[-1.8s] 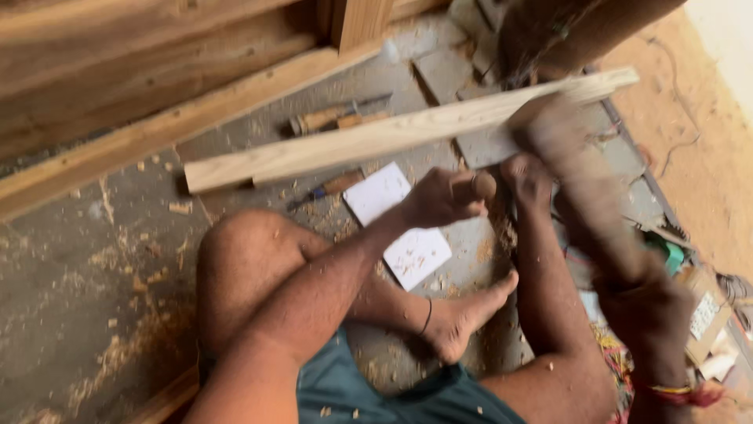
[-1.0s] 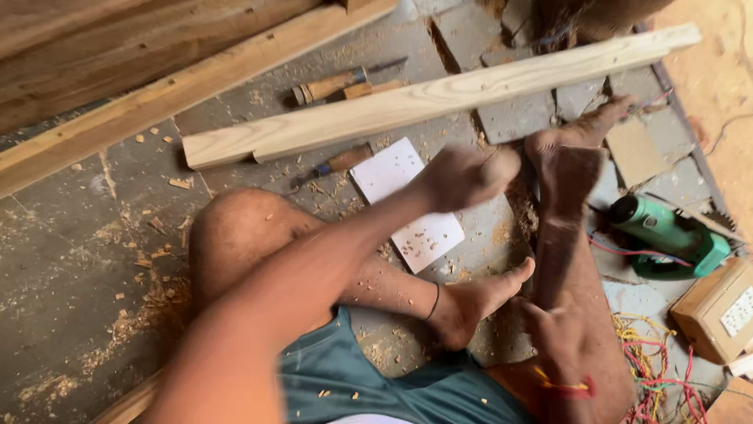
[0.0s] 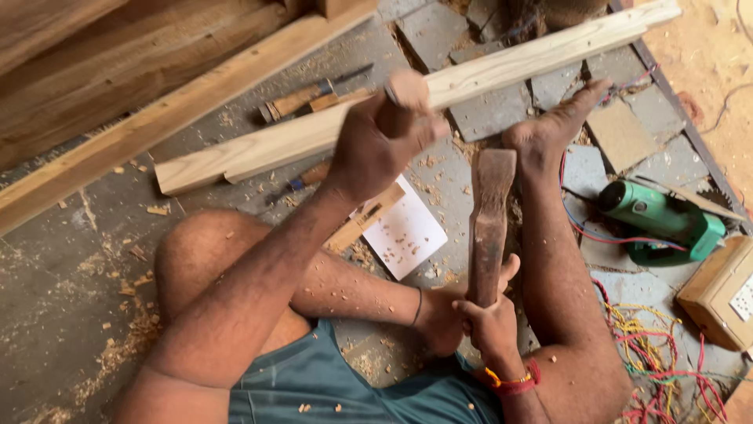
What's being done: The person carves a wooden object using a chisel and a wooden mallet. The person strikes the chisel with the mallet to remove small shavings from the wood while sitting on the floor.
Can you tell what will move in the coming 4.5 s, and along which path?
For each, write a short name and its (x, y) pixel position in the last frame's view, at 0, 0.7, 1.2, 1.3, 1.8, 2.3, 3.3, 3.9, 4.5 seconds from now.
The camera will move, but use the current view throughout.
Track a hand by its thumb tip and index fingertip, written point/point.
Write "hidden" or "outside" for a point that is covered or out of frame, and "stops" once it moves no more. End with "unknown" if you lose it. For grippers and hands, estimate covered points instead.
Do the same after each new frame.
wooden mallet: (488, 230) (481, 229) (598, 229) (660, 309) (551, 140) (595, 157) (723, 205) (611, 147) (666, 237)
chisel with round wooden handle: (391, 120) (433, 130) (418, 130) (447, 154) (449, 157) (449, 159) (433, 165) (428, 176) (460, 140)
left hand: (439, 132)/(421, 124) (472, 153)/(465, 133) (455, 158)/(454, 129) (472, 186)/(479, 156) (471, 184)/(471, 161) (465, 194)/(466, 171) (448, 197)/(450, 175) (446, 210)/(449, 186) (474, 139)/(479, 126)
right hand: (458, 302)/(467, 304) (455, 301)/(464, 299) (498, 235)/(532, 230) (513, 151)/(565, 138) (519, 109)/(594, 82) (511, 111)/(587, 81) (513, 121)/(587, 86) (567, 247)/(586, 242) (540, 292)/(544, 293)

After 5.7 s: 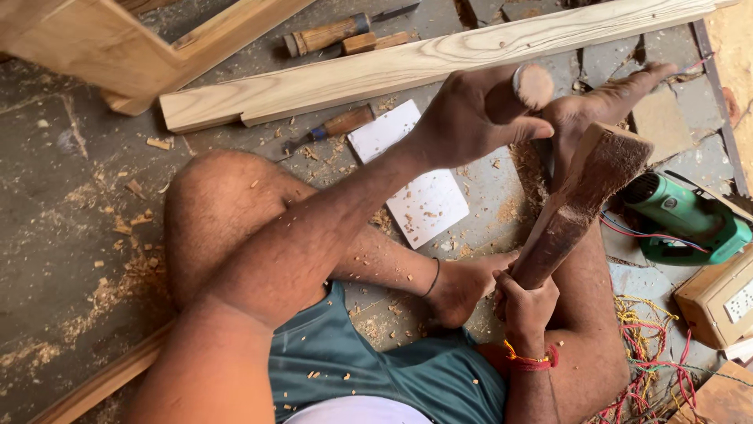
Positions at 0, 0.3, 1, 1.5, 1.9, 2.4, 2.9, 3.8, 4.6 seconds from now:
wooden mallet: (571, 212) (573, 210) (629, 210) (669, 157) (700, 117) hidden hidden (582, 127) (597, 173)
chisel with round wooden handle: (504, 101) (500, 76) (518, 85) (515, 109) (490, 119) (501, 122) (491, 125) (475, 133) (461, 157)
left hand: (546, 140)/(534, 97) (543, 100)/(516, 68) (548, 130)/(537, 97) (535, 143)/(526, 118) (509, 151)/(503, 125) (516, 156)/(505, 136) (507, 163)/(503, 142) (491, 158)/(492, 134) (494, 172)/(482, 163)
right hand: (497, 272)/(509, 271) (498, 270)/(509, 269) (530, 265)/(544, 262) (568, 78)/(649, 69) (569, 90)/(656, 71) (556, 96)/(646, 77) (555, 90)/(642, 74) (583, 174)/(631, 167) (552, 246)/(569, 237)

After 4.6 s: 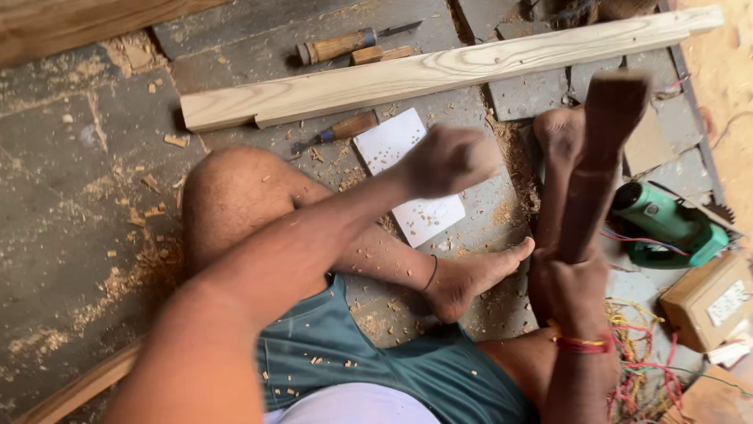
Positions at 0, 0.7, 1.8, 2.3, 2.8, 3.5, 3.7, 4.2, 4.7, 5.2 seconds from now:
wooden mallet: (594, 177) (541, 195) (506, 192) (503, 190) (495, 187) (747, 313) (717, 275) (650, 192) (595, 123) hidden
chisel with round wooden handle: (468, 159) (508, 75) (503, 87) (540, 94) (535, 79) (535, 100) (529, 97) (502, 118) (490, 129) (514, 104)
left hand: (500, 174)/(488, 165) (508, 106)/(497, 100) (542, 123)/(539, 102) (565, 126)/(561, 87) (565, 107)/(549, 84) (552, 144)/(540, 117) (546, 140)/(531, 116) (522, 154)/(518, 132) (507, 155)/(505, 131) (521, 143)/(523, 125)
right hand: (552, 247)/(568, 238) (502, 264)/(514, 258) (475, 258)/(487, 260) (474, 257)/(484, 256) (473, 258)/(483, 254) (562, 115)/(644, 102) (553, 99)/(647, 77) (555, 94)/(644, 77) (552, 98)/(650, 82) (546, 107)/(644, 85)

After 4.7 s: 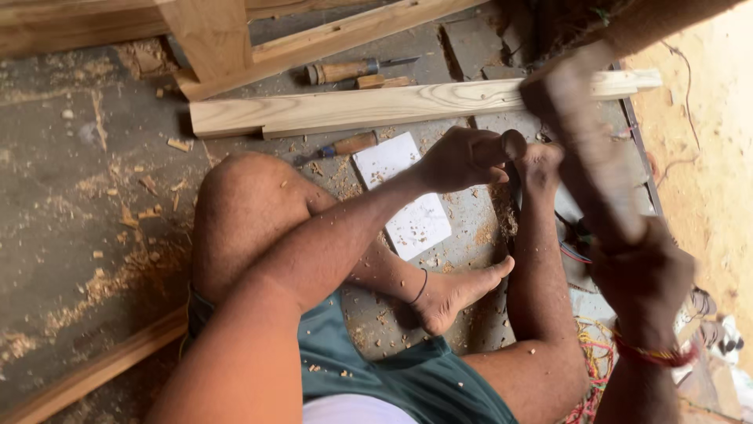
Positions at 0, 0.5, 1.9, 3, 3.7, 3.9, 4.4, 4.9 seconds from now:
wooden mallet: (585, 153) hidden (642, 139) (543, 215) (496, 197) stops
chisel with round wooden handle: (492, 151) (517, 129) (489, 150) (533, 132) (500, 124) (505, 129) (504, 102) (493, 111)
left hand: (506, 176)/(506, 154) (521, 166)/(523, 149) (496, 181)/(498, 161) (532, 145)/(527, 131) (528, 142)/(514, 121) (522, 158)/(520, 143) (519, 125)/(502, 100) (520, 148)/(512, 125)
right hand: (547, 127)/(635, 120) (541, 135)/(630, 123) (608, 233)/(630, 231) (491, 264)/(498, 263) (463, 256)/(468, 266) stops

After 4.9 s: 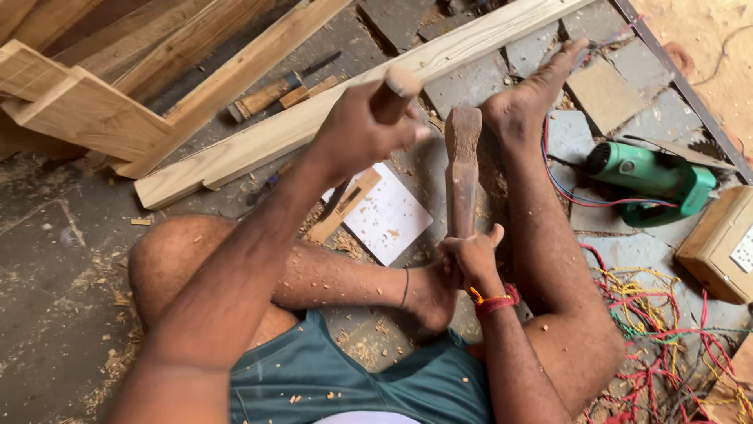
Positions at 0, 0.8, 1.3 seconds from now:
chisel with round wooden handle: (379, 115) (383, 144) (413, 123)
left hand: (417, 140)/(406, 119) (430, 156)/(416, 132) (450, 154)/(439, 128)
right hand: (442, 244)/(448, 253) (446, 240)/(456, 244) (444, 240)/(453, 238)

